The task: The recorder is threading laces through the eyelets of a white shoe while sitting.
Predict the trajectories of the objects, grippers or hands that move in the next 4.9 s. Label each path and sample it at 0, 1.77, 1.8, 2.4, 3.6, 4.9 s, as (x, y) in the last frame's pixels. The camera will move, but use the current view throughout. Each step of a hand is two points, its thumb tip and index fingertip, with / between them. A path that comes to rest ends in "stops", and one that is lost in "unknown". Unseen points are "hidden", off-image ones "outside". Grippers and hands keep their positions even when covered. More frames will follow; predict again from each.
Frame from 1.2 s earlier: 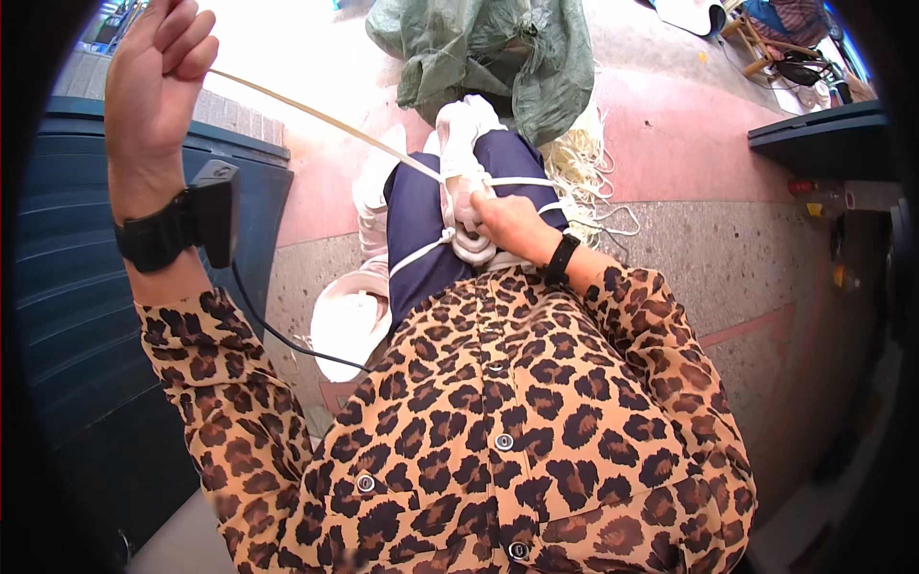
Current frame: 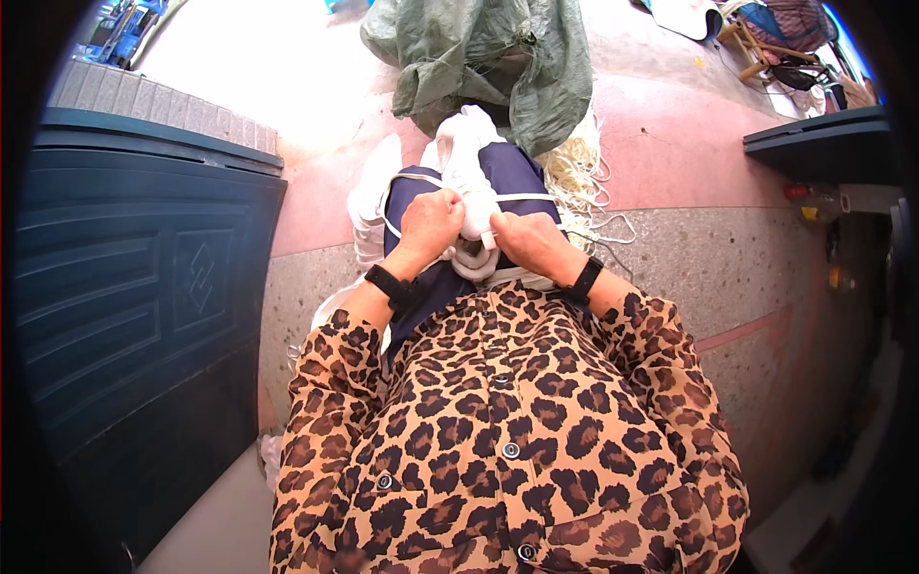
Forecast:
left hand: (459, 204)/(455, 202) (472, 228)/(481, 214) (472, 228)/(481, 214) (470, 224)/(477, 209) (459, 198)/(449, 165) (444, 208)/(435, 209)
right hand: (503, 232)/(504, 226) (490, 201)/(489, 199) (489, 203)/(490, 201) (476, 204)/(468, 190) (474, 190)/(474, 183) (489, 213)/(499, 204)

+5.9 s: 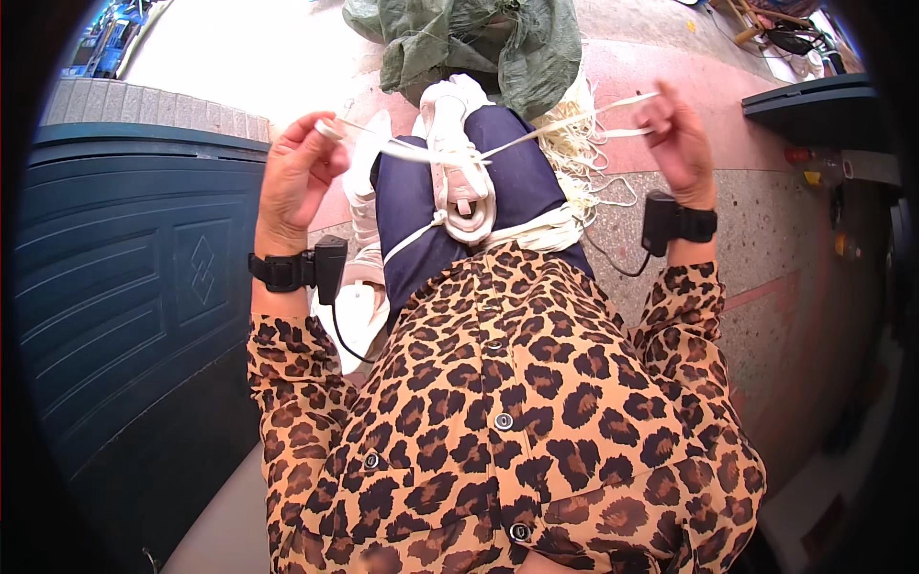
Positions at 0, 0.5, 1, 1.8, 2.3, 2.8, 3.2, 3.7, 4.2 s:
left hand: (319, 135)/(330, 114) (284, 131)/(286, 142) (425, 184)/(425, 184) (432, 176)/(428, 181) (429, 186)/(425, 184) (417, 162)/(423, 145) (423, 167)/(423, 162) (432, 172)/(428, 174) (418, 162)/(418, 160)
right hand: (674, 99)/(655, 83) (581, 143)/(578, 142) (502, 165)/(510, 173) (486, 167)/(487, 176) (493, 167)/(493, 160) (509, 128)/(502, 134) (521, 106)/(514, 118) (454, 182)/(453, 183) (587, 66)/(560, 82)

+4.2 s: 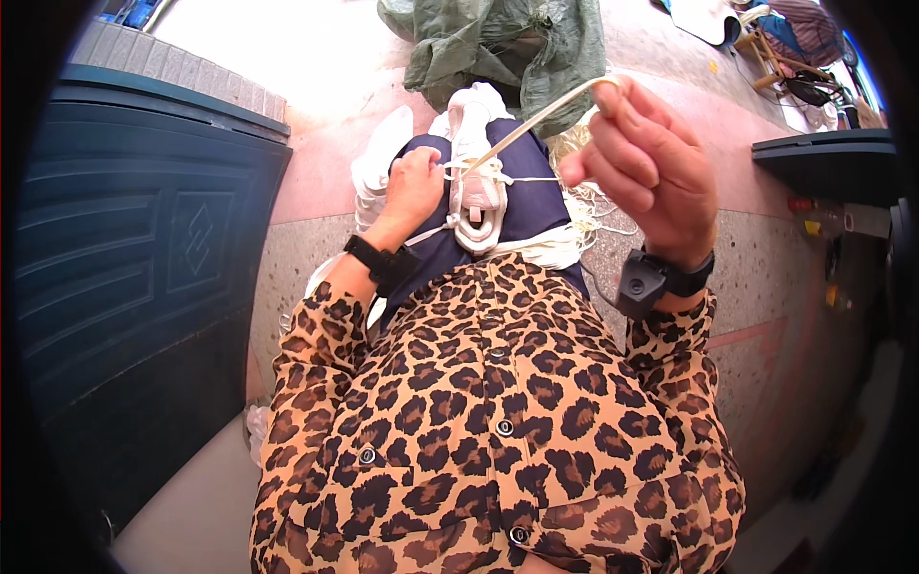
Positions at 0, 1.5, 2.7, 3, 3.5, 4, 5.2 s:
white and pink shoe upper: (326, 277) (326, 277) (326, 277) (326, 277) (326, 277) (340, 305) (268, 211)
stack of white shoe uppers: (369, 194) (369, 194) (369, 194) (369, 194) (369, 194) (369, 194) (344, 248)
left hand: (435, 162)/(434, 160) (432, 192)/(429, 194) (448, 198)/(450, 191) (462, 195)/(462, 190) (410, 142)/(403, 138) (330, 335)/(322, 330) (341, 204)/(321, 191)
right hand: (629, 96)/(603, 107) (504, 194)/(502, 192) (510, 192)/(509, 193) (509, 193)/(508, 193) (515, 123)/(526, 97) (548, 167)/(545, 171) (376, 189)/(381, 195)

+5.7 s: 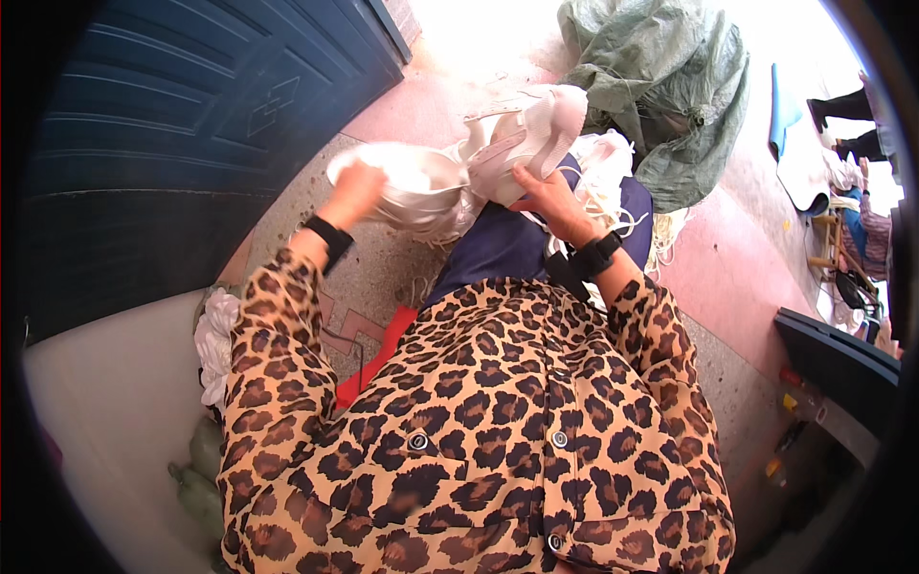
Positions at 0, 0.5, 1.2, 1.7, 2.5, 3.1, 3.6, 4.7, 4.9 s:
white and pink shoe upper: (520, 141) (512, 148) (522, 155) (605, 199) (599, 192) (575, 185) (614, 195) (604, 195) (605, 198)
stack of white shoe uppers: (409, 189) (416, 176) (403, 184) (483, 103) (452, 183) stops
left hand: (384, 176)/(378, 178) (355, 100)/(361, 98) (438, 163)/(441, 166) (523, 158)/(521, 151) (535, 232)/(533, 214) (520, 229)/(521, 210) (557, 247)/(574, 220) (545, 252)/(566, 219) (542, 253)/(564, 222)
right hand: (516, 167)/(507, 168) (524, 186)/(521, 171) (530, 181)/(514, 177) (612, 222)/(596, 202) (604, 225)/(571, 228) (577, 217)/(556, 218) (624, 202)/(602, 185) (611, 225)/(617, 220) (599, 234)/(615, 228)

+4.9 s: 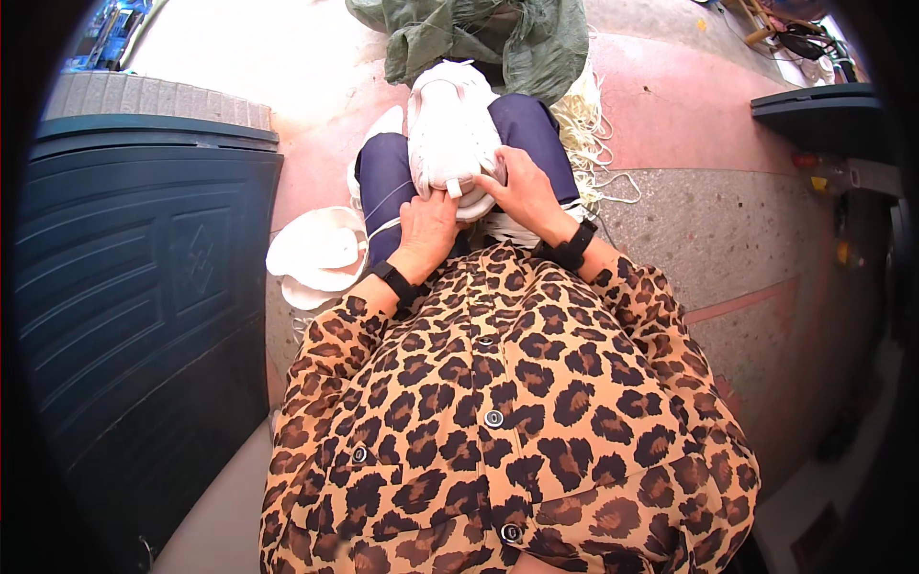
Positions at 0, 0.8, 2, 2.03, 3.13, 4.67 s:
white shoelace: hidden hidden (536, 221) (536, 220) (448, 144) (441, 128)
left hand: (458, 225)/(454, 186) (430, 182)/(417, 183) (487, 209)/(494, 192) (502, 210)/(508, 191) (432, 147)/(431, 145) (439, 142)/(428, 146)
right hand: (485, 175)/(500, 157) (490, 178)/(498, 173) (574, 213)/(571, 204) (574, 210)/(571, 202) (472, 143)/(473, 150) (456, 145)/(459, 141)

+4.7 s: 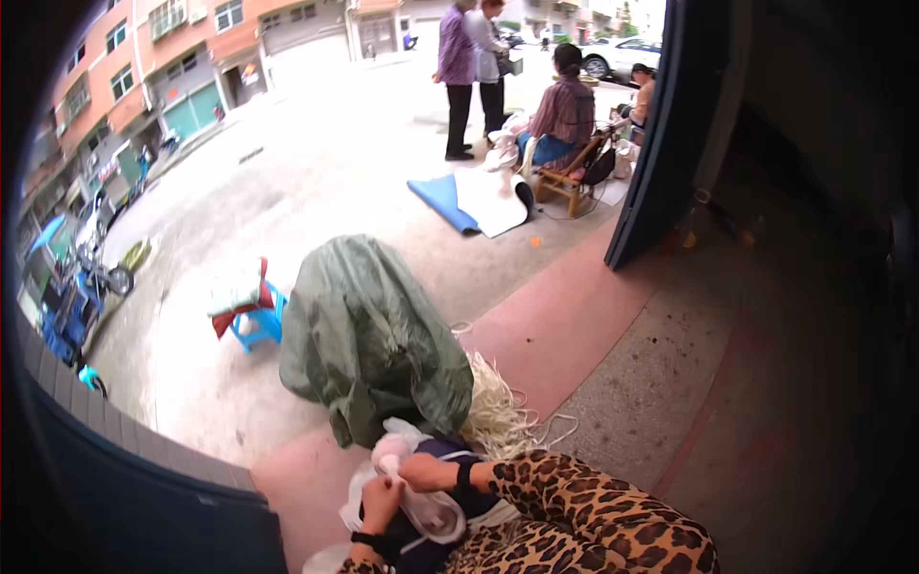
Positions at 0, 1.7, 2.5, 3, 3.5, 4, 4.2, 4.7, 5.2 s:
white shoelace: (398, 474) (392, 469) (394, 480) (384, 513) (396, 478) (412, 472) (409, 462) (403, 471) (407, 472)
right hand: (414, 481)/(415, 478) (404, 475)/(395, 465) (570, 381)/(565, 383) (665, 301)/(659, 288) (496, 390)/(490, 387) (437, 487)/(440, 486) (433, 469)/(435, 468) (420, 461)/(419, 460) (419, 470)/(424, 463)

